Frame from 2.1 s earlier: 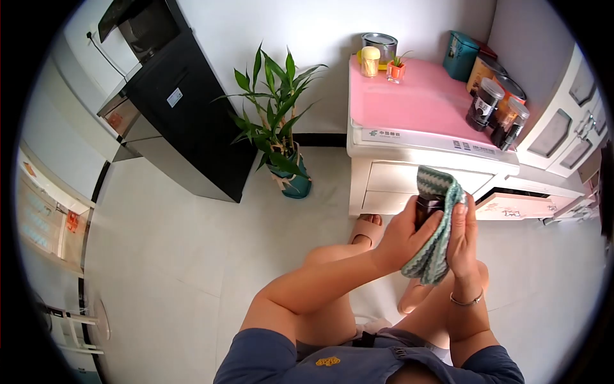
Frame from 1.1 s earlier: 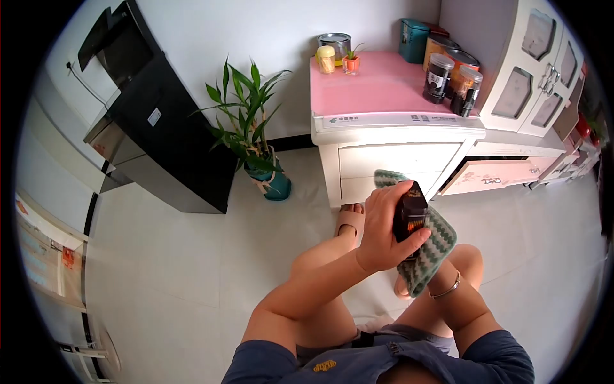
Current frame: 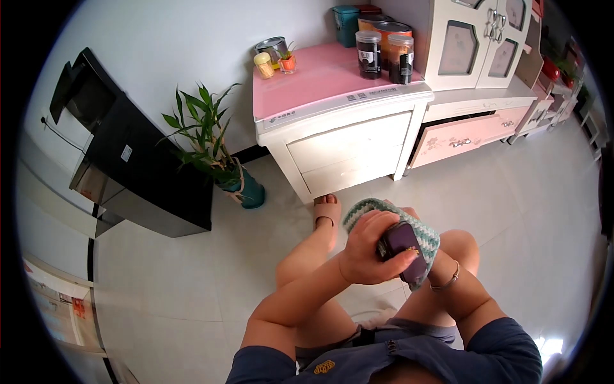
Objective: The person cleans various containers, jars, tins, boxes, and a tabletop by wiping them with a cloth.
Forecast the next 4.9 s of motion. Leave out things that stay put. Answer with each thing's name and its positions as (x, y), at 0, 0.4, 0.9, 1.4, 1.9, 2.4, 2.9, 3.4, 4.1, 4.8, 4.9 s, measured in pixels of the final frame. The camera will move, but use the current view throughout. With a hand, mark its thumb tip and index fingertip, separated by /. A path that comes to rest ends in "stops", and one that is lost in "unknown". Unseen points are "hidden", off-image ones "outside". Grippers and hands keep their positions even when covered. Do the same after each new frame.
dark floral rectangular tin: (401, 250) (375, 198) (375, 225) (353, 178) (362, 179) (380, 187) (352, 157) (355, 175) (332, 150) (348, 167) (349, 165)
green and white zigzag cloth: (414, 234) (414, 215) (388, 223) (371, 200) (375, 184) (400, 182) (368, 179) (374, 185) (350, 169) (380, 189) (374, 192)
left hand: (408, 255)/(417, 254) (400, 220)/(358, 170) (375, 234)/(378, 181) (366, 198)/(348, 144) (369, 192)/(355, 145) (378, 165)/(375, 151) (343, 144)/(344, 141) (355, 161)/(353, 146) (329, 147)/(321, 132) (337, 153)/(333, 141) (333, 153)/(327, 133)
right hand: (384, 233)/(377, 216) (422, 175)/(396, 193) (390, 184)/(368, 184) (372, 156)/(352, 166) (367, 160)/(367, 160) (399, 150)/(399, 157) (374, 186)/(373, 159) (359, 147)/(361, 152) (353, 141)/(349, 141) (372, 136)/(344, 154) (370, 139)/(338, 157)

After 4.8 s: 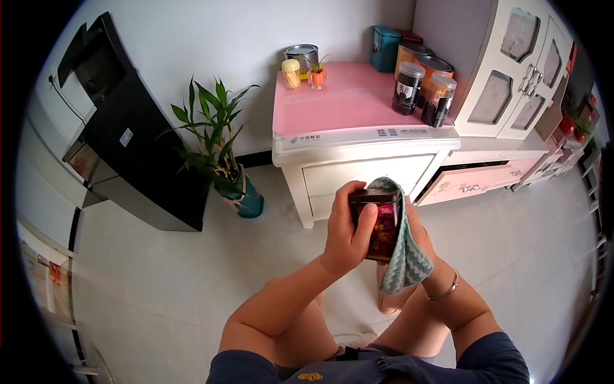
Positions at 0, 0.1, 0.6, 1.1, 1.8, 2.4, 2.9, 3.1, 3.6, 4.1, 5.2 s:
dark floral rectangular tin: (378, 223) (380, 220) (394, 245) (380, 225) (379, 220) (387, 237) (396, 262) (395, 272) (388, 267) (378, 226) (352, 222)
green and white zigzag cloth: (404, 248) (399, 252) (419, 256) (399, 239) (397, 225) (401, 243) (416, 273) (357, 228) (407, 280) (388, 214) (369, 254)
left hand: (371, 206)/(366, 189) (366, 204)/(361, 179) (379, 226)/(384, 205) (366, 222)/(370, 199) (383, 238)/(373, 204) (382, 254)/(385, 217) (392, 270)/(391, 239) (392, 278)/(389, 249) (391, 277)/(388, 245) (387, 240)/(371, 216) (345, 213)/(347, 207)
right hand: (408, 193)/(372, 202) (406, 196)/(367, 206) (404, 203)/(373, 215) (408, 211)/(388, 193) (416, 200)/(388, 200) (409, 197)/(388, 207) (373, 272)/(369, 229) (369, 273)/(361, 232) (387, 205)/(370, 231) (421, 208)/(397, 201) (388, 217)/(372, 208)

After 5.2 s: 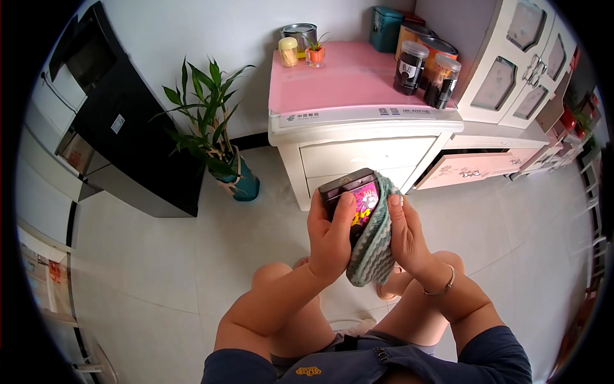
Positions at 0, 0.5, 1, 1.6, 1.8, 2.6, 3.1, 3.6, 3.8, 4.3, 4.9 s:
dark floral rectangular tin: (355, 204) (366, 218) (366, 196) (373, 224) (371, 223) (376, 215) (384, 190) (370, 151) (369, 150) (389, 117) (393, 106)
green and white zigzag cloth: (373, 238) (384, 254) (386, 214) (392, 230) (392, 230) (381, 262) (391, 240) (378, 202) (379, 200) (391, 178) (407, 139)
left hand: (348, 194)/(349, 187) (381, 240)/(354, 199) (367, 210)/(357, 190) (391, 227)/(385, 202) (387, 224)/(385, 199) (364, 221)/(369, 203) (384, 211)/(369, 169) (351, 150)/(358, 128) (353, 142)/(354, 116) (398, 139)/(384, 98) (404, 129)/(390, 87)
right hand: (394, 198)/(376, 189) (395, 192)/(371, 201) (402, 205)/(393, 177) (398, 198)/(394, 198) (404, 188)/(392, 201) (411, 208)/(367, 208) (396, 175)/(367, 189) (380, 150)/(354, 157) (367, 151)/(344, 157) (394, 119)/(371, 119) (415, 100)/(394, 108)

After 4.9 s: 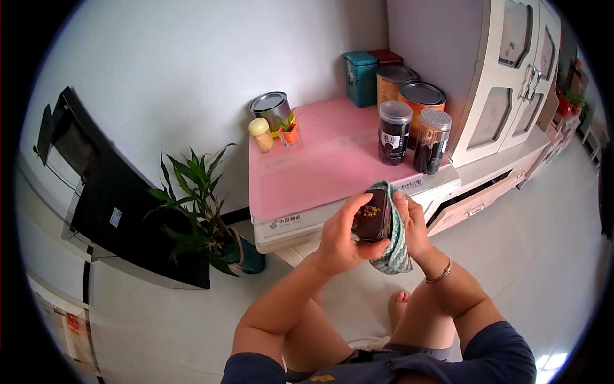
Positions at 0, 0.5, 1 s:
dark floral rectangular tin: (372, 217) (343, 156) (360, 147)
green and white zigzag cloth: (394, 238) (380, 225) (372, 279)
left hand: (387, 238)/(366, 195) (356, 165)/(334, 137) (374, 150)/(352, 123)
right hand: (400, 191)/(378, 201) (394, 192)/(385, 204) (371, 258)/(374, 263)

